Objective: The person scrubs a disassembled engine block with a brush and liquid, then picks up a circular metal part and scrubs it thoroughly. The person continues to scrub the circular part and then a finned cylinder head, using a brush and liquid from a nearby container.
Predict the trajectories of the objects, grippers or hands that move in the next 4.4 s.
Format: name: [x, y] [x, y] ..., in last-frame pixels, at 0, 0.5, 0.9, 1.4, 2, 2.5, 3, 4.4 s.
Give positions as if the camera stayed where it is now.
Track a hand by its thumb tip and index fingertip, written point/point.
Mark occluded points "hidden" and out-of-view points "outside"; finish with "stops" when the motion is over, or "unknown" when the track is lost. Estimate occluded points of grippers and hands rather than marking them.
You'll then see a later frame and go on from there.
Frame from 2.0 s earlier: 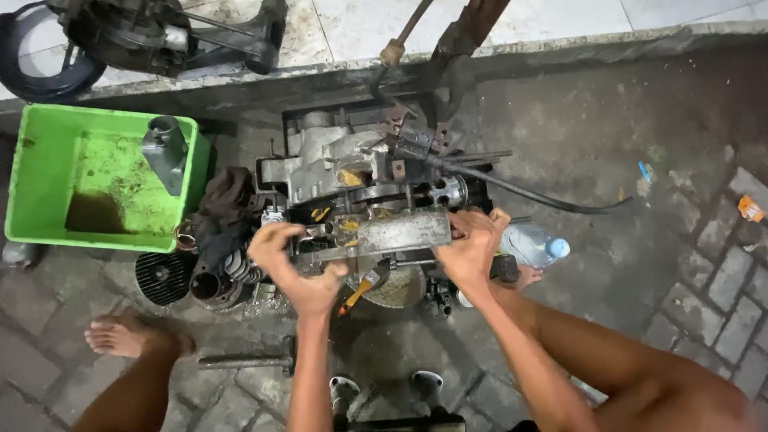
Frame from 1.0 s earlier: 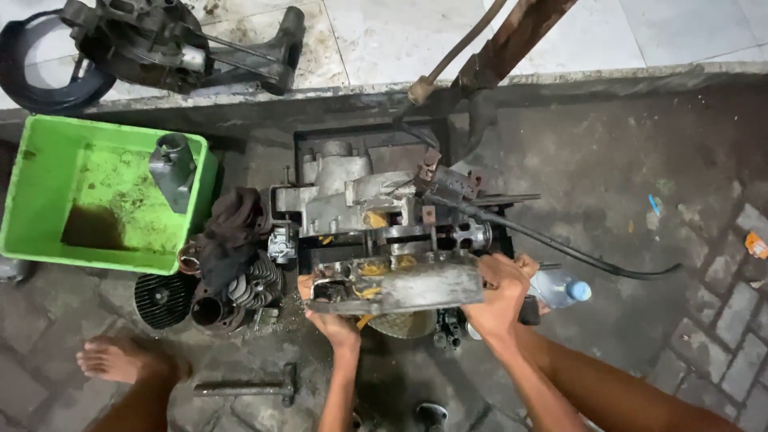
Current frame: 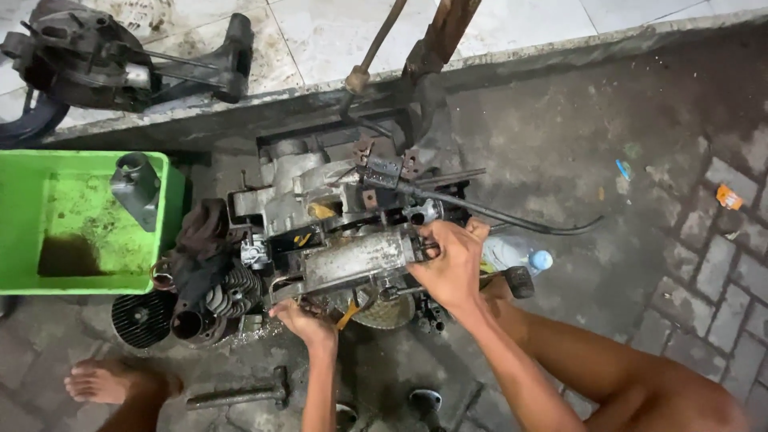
silver engine crankcase half: [352, 263] [351, 269] [356, 274] [360, 276] [366, 278] [363, 272] [363, 265] [358, 252]
left hand: [290, 298]/[287, 305] [265, 320]/[275, 270] [269, 319]/[289, 283] [276, 313]/[293, 282] [284, 322]/[298, 288] [276, 314]/[286, 273] [279, 312]/[289, 273] [272, 298]/[276, 262]
right hand: [414, 252]/[424, 232] [422, 252]/[420, 238] [421, 251]/[420, 241] [420, 247]/[427, 245] [430, 248]/[436, 246] [417, 261]/[437, 271] [425, 260]/[453, 265] [419, 251]/[440, 265]

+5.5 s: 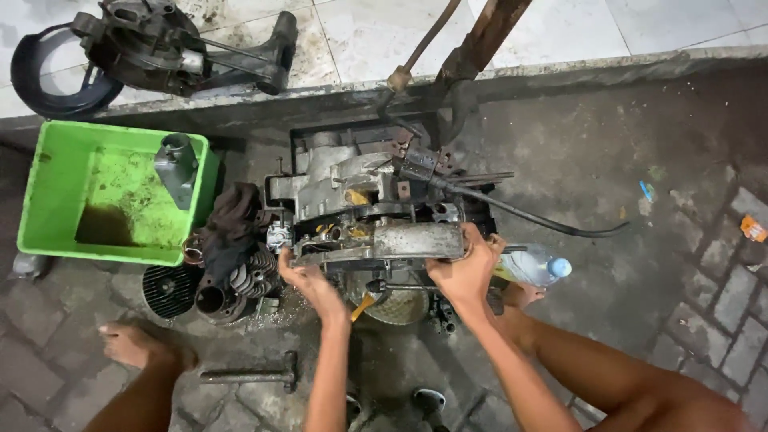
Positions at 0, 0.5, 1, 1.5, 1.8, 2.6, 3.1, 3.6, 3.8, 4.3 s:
silver engine crankcase half: [380, 244] [380, 248] [377, 248] [373, 257] [374, 255] [378, 248] [377, 247] [372, 248] [371, 250] [370, 256]
left hand: [302, 258]/[284, 251] [335, 277]/[328, 268] [328, 254]/[336, 244] [332, 260]/[343, 248] [327, 260]/[339, 256] [372, 263]/[372, 269] [369, 257]/[373, 265] [364, 260]/[371, 262] [366, 261]/[371, 260] [361, 257]/[372, 260]
right hand: [436, 248]/[448, 242] [436, 247]/[447, 247] [433, 254]/[444, 231] [436, 270]/[439, 231] [437, 272]/[443, 238] [430, 254]/[435, 223] [424, 255]/[434, 218] [456, 237]/[475, 199] [451, 234]/[449, 202] [440, 221]/[480, 223]

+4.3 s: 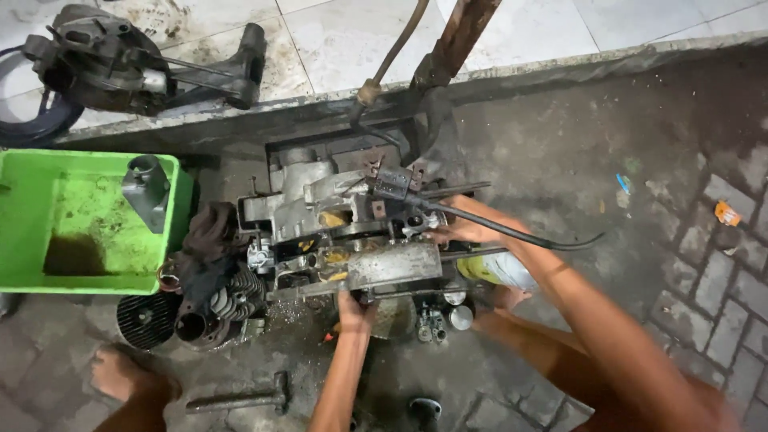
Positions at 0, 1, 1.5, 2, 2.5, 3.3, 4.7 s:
silver engine crankcase half: [358, 269] [369, 272] [370, 269] [369, 268] [370, 264] [398, 283] [365, 265]
left hand: [348, 271]/[359, 273] [350, 284]/[354, 275] [345, 279]/[365, 294] [349, 280]/[359, 273] [352, 287]/[365, 296] [372, 293]/[384, 307] [355, 269]/[358, 268]
right hand: [424, 234]/[464, 234] [429, 316]/[435, 331] [376, 287]/[371, 305] [374, 296]/[371, 316] [368, 281]/[368, 316] [390, 294]/[391, 321] [385, 251]/[371, 238]

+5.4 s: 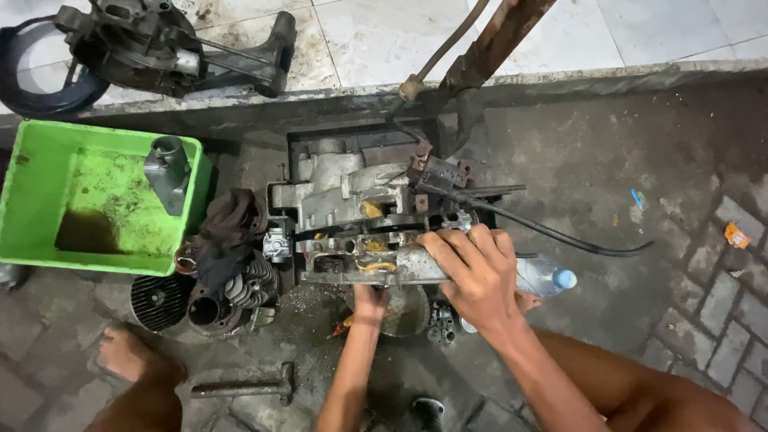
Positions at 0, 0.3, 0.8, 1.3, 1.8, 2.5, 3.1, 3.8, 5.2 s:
silver engine crankcase half: [391, 263] [390, 255] [390, 262] [390, 248] [387, 245] [387, 247] [389, 248] [395, 248] [396, 242]
left hand: [372, 262]/[380, 264] [368, 258]/[377, 257] [372, 256]/[379, 255] [368, 249]/[374, 247] [374, 241]/[382, 242] [374, 244]/[379, 248] [360, 261]/[382, 270] [335, 258]/[345, 240] [345, 272]/[346, 237]
right hand: [447, 249]/[426, 238] [447, 241]/[422, 227] [428, 252]/[411, 242] [432, 247]/[416, 224] [437, 256]/[410, 226] [434, 258]/[406, 226] [444, 250]/[421, 236] [457, 224]/[443, 225] [400, 262]/[389, 281]

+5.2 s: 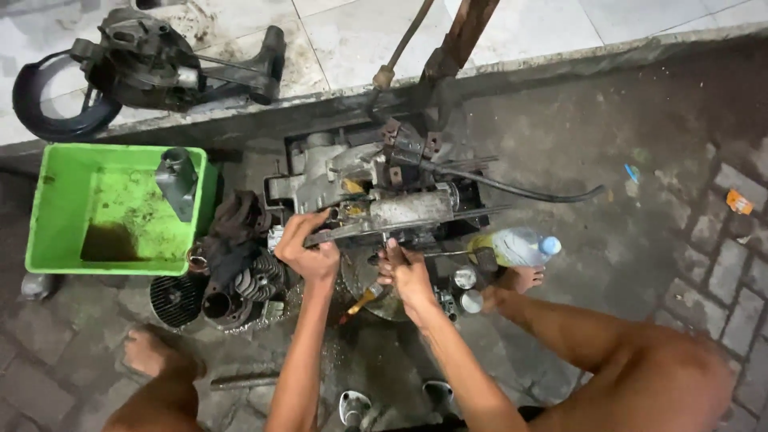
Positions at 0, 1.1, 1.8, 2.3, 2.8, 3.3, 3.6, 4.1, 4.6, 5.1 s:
left hand: [327, 241]/[331, 215] [329, 239]/[328, 217] [331, 241]/[329, 219] [326, 243]/[330, 218] [325, 248]/[325, 213] [323, 246]/[304, 210] [321, 250]/[299, 217] [295, 249]/[299, 225] [293, 296]/[306, 293] [352, 315]/[340, 313]
right hand: [388, 240]/[380, 259] [415, 227]/[425, 176] [416, 215]/[408, 184] [419, 216]/[408, 186] [415, 222]/[409, 191] [423, 225]/[434, 183] [428, 231]/[446, 191] [437, 237]/[452, 202] [365, 302]/[373, 309] [425, 296]/[446, 280]

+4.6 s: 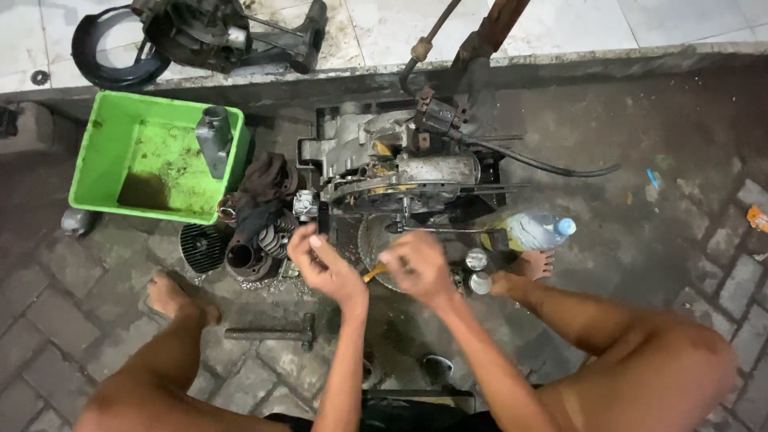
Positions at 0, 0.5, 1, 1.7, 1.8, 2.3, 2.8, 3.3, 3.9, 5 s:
orange-handled paintbrush: [374, 272] [374, 272] [375, 271] [350, 290] [352, 291] [357, 299] [393, 278] [404, 277] [401, 271] [401, 271]
round washing bowl: [389, 248] [389, 248] [400, 248] [380, 266] stops
left hand: [315, 237]/[327, 237] [360, 284]/[349, 280] [360, 294]/[357, 291] [354, 292]/[345, 283] [360, 292]/[351, 282] [359, 294]/[352, 293] [360, 287]/[350, 278] [353, 293]/[341, 281] [338, 226]/[307, 199] [342, 198]/[351, 181]
right hand: [379, 255]/[386, 263] [433, 270]/[454, 258] [429, 279]/[439, 258] [413, 283]/[412, 283] [415, 280]/[425, 267] [364, 310]/[362, 274] [392, 278]/[390, 273] [412, 279]/[420, 271] [426, 251]/[425, 248] [409, 216]/[396, 237]

